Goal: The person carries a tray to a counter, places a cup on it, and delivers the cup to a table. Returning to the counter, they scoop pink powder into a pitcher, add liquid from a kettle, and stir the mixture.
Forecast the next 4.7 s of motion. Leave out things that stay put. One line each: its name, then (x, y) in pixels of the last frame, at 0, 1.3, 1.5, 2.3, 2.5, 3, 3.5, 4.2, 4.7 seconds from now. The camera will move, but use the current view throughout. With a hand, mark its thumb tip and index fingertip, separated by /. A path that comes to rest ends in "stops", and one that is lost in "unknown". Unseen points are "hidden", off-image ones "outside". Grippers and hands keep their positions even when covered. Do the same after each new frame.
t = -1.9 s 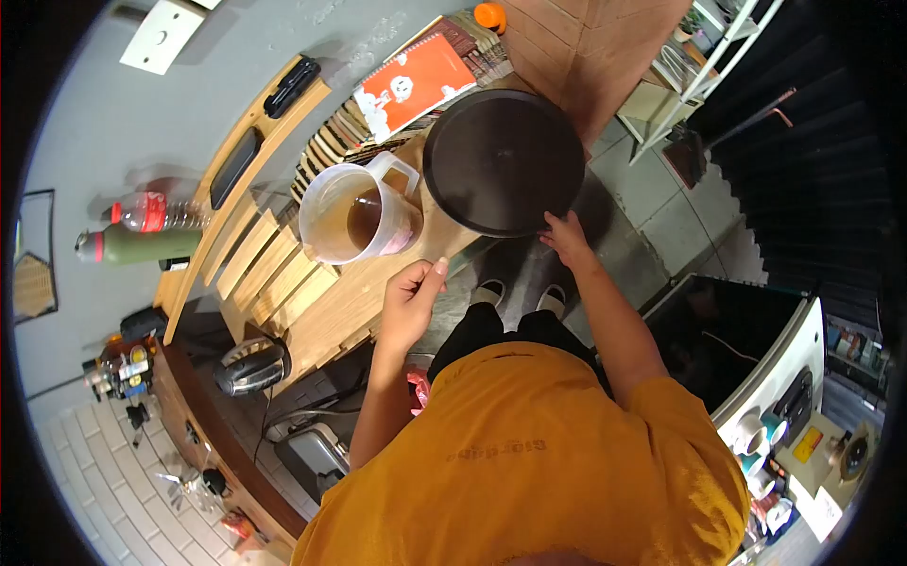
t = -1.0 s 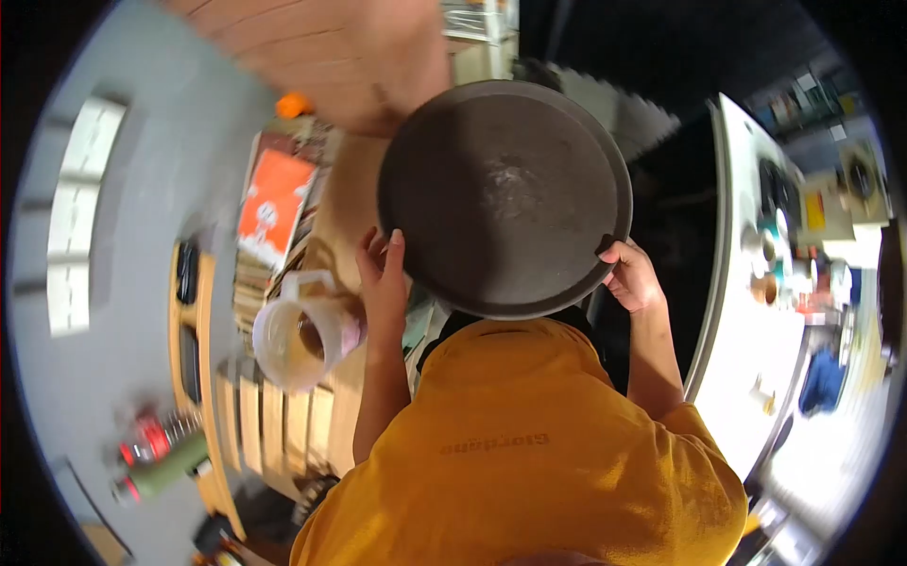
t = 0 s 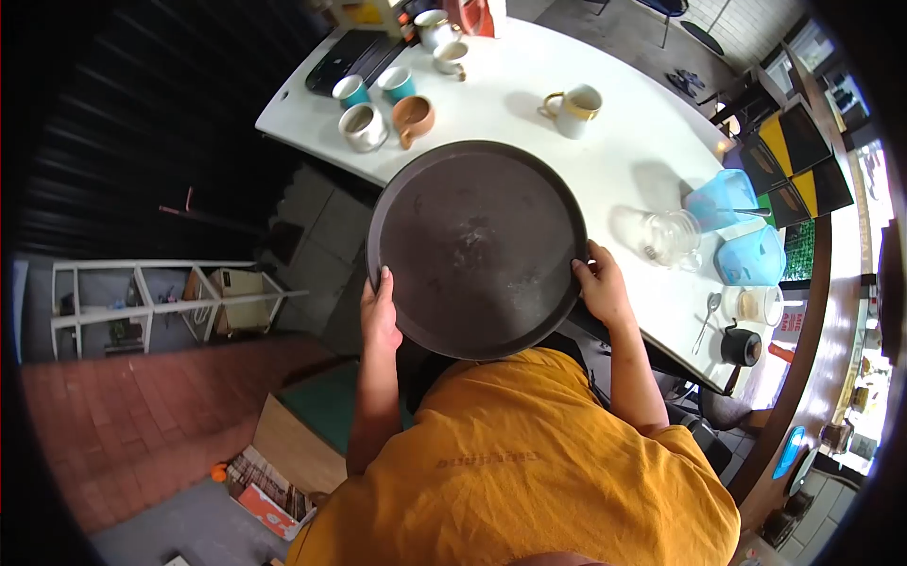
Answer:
round dark brown serving tray: (478, 249) (499, 207) (499, 209) (502, 204) (504, 200) (507, 201) (507, 201) (495, 220) (350, 268)
cream mug with gold handle: (577, 112) (577, 112) (577, 112) (580, 98) (557, 123) (518, 170) (517, 172) (500, 195) (337, 254)
left hand: (384, 264)/(389, 260) (424, 196)/(427, 202) (426, 193)/(427, 201) (413, 227)/(418, 225) (418, 219)/(424, 216) (420, 215)/(424, 213) (423, 211)/(431, 214) (406, 235)/(409, 240) (277, 304)/(287, 307)
right hand: (578, 259)/(587, 238) (578, 224)/(608, 208) (571, 157)/(607, 144) (556, 108)/(585, 91) (536, 138)/(560, 110) (502, 185)/(526, 151) (546, 204)/(563, 148) (583, 180)/(588, 176) (423, 218)/(435, 195)

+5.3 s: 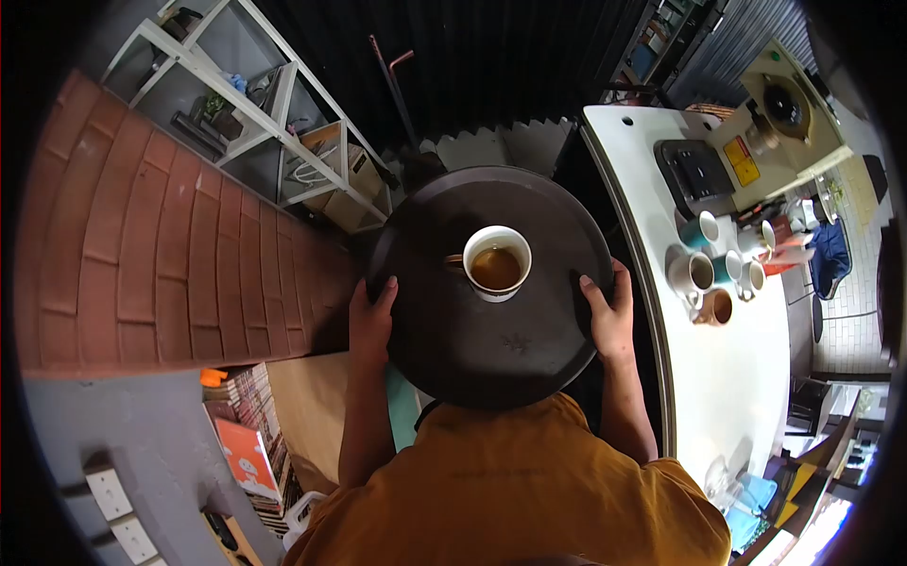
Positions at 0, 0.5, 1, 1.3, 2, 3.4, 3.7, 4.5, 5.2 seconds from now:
round dark brown serving tray: (490, 287) (492, 117) (522, 44) (550, 36) (639, 35) (711, 60) (739, 70) (792, 145) (831, 239)
cream mug with gold handle: (496, 262) (486, 94) (530, 32) (561, 28) (648, 31) (723, 60) (748, 72) (799, 146) (837, 246)
left hand: (392, 273)/(387, 269) (404, 119)/(399, 124) (468, 24)/(464, 31) (515, 10)/(512, 17) (629, 13)/(628, 18) (712, 50)/(712, 57) (740, 60)/(738, 67) (787, 130)/(784, 136) (834, 222)/(832, 230)
right hand: (586, 274)/(600, 256) (568, 103)/(577, 97) (584, 55)/(599, 62) (600, 58)/(621, 70) (657, 58)/(682, 76) (721, 63)/(735, 81) (747, 80)/(759, 93) (801, 158)/(808, 175) (844, 242)/(851, 255)

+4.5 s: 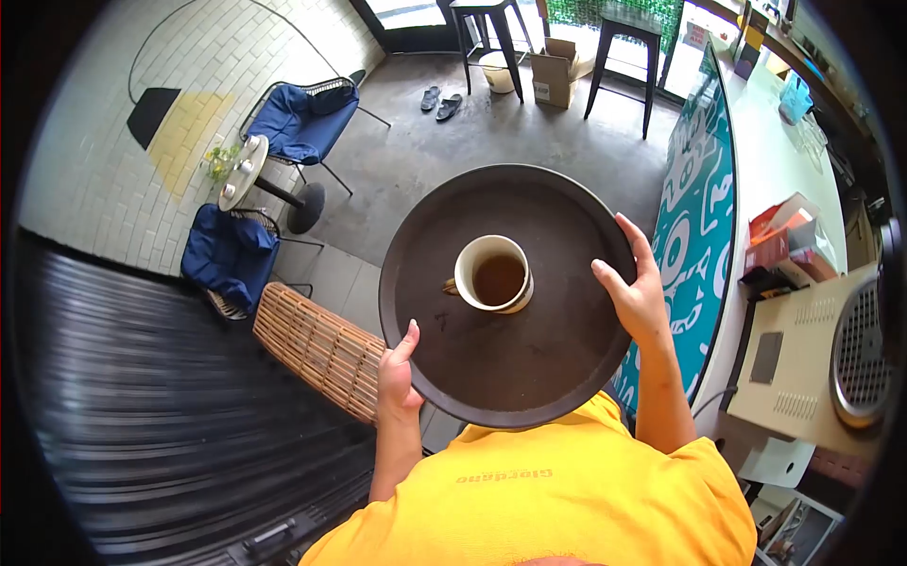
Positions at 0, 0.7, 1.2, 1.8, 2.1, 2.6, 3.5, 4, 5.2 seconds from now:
round dark brown serving tray: (507, 296) (482, 83) (489, 24) outside outside outside outside outside outside
cream mug with gold handle: (493, 275) (485, 59) outside outside outside outside outside stops
left hand: (412, 323)/(431, 319) (413, 88)/(437, 88) (437, 24)/(454, 27) outside outside outside outside outside outside
right hand: (600, 262)/(617, 217) (524, 42)/(540, 20) (476, 4)/outside outside outside outside outside stops

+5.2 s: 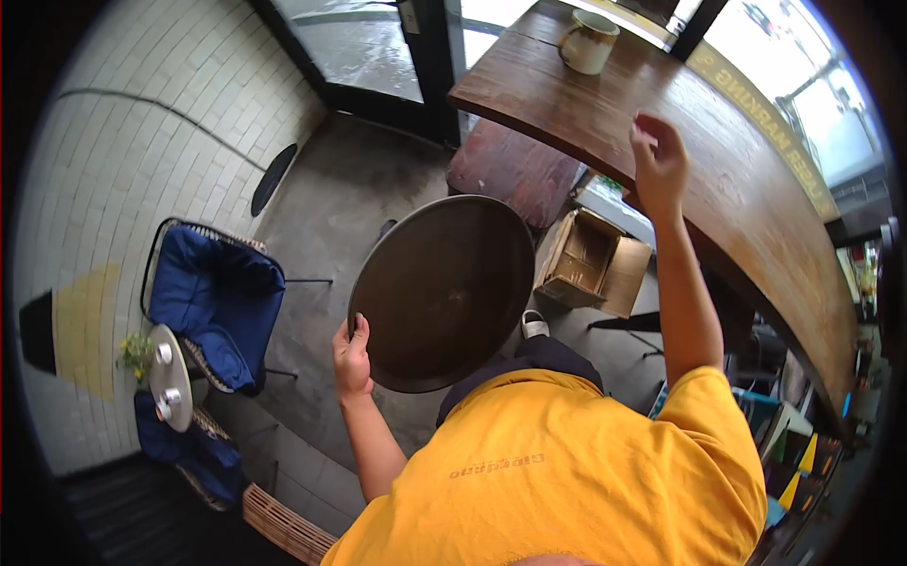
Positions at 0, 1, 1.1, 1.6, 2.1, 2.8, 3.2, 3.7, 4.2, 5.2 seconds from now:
round dark brown serving tray: (442, 293) outside outside outside outside outside outside outside outside outside
left hand: (358, 312)/(371, 306) (613, 537)/(614, 533) outside outside outside outside outside outside outside outside
right hand: (635, 128)/(639, 114) outside outside outside outside outside outside outside outside outside

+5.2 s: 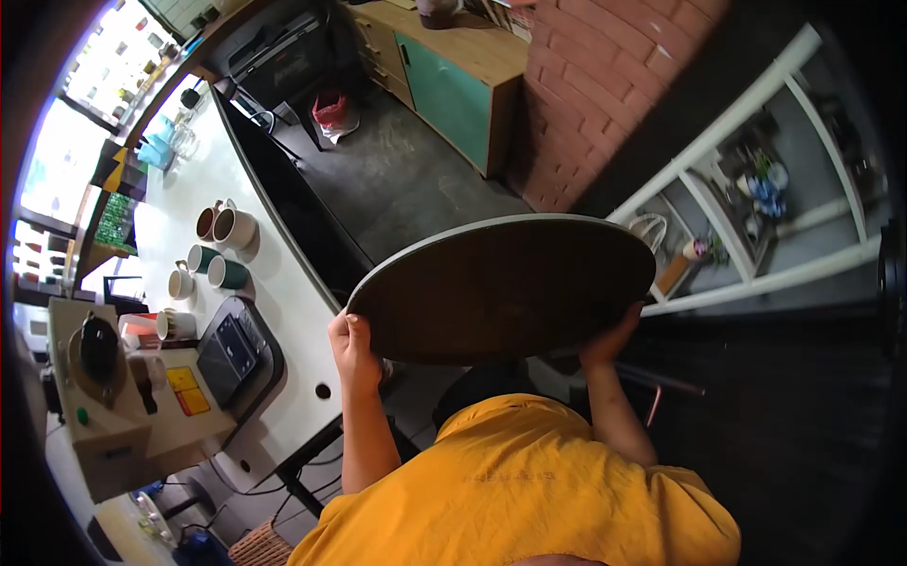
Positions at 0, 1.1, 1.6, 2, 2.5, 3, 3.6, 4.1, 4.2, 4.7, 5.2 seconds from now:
round dark brown serving tray: (500, 290) (427, 72) (461, 66) (475, 71) (481, 73) (482, 57) stops
left hand: (348, 311)/(376, 301) (356, 48)/(358, 53) (413, 28)/(412, 37) (445, 26)/(445, 35) (454, 26)/(456, 35) (455, 26)/(452, 33) (469, 6)/(475, 13) (456, 11)/(457, 17) (447, 13)/(447, 21) (353, 45)/(359, 56) (271, 96)/(276, 103)
right hand: (640, 299)/(615, 272) (497, 64)/(498, 60) (498, 71)/(507, 69) (497, 79)/(514, 87) (500, 86)/(518, 93) (504, 63)/(513, 65) (491, 40)/(491, 45) (415, 55)/(416, 61) (397, 57)/(397, 63) (280, 99)/(280, 107) (215, 134)/(217, 138)

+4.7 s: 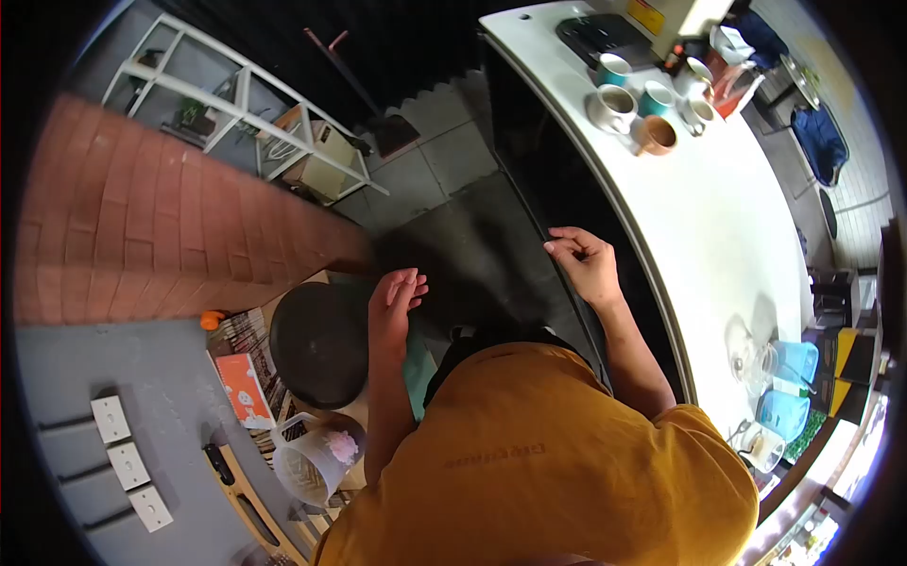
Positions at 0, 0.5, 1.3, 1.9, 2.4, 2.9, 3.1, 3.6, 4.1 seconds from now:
clear glass pitcher: (753, 358) (753, 358) (753, 358) (753, 358) (753, 358) (750, 365) (752, 366) (753, 336) (746, 311)
left hand: (410, 271)/(414, 266) (565, 238)/(560, 240) (685, 202)/(679, 212) (727, 274)/(720, 279) (751, 329)/(743, 331) (751, 392)/(742, 388) (754, 390)/(743, 400) (757, 350)/(745, 355) (751, 326)/(738, 329)
right hand: (552, 241)/(553, 229) (678, 258)/(675, 254) (718, 368)/(719, 362) (757, 394)/(767, 396) (746, 410)/(746, 405) (768, 451)/(770, 450) (777, 456)/(778, 456) (817, 395)/(819, 400) (816, 374)/(814, 375)

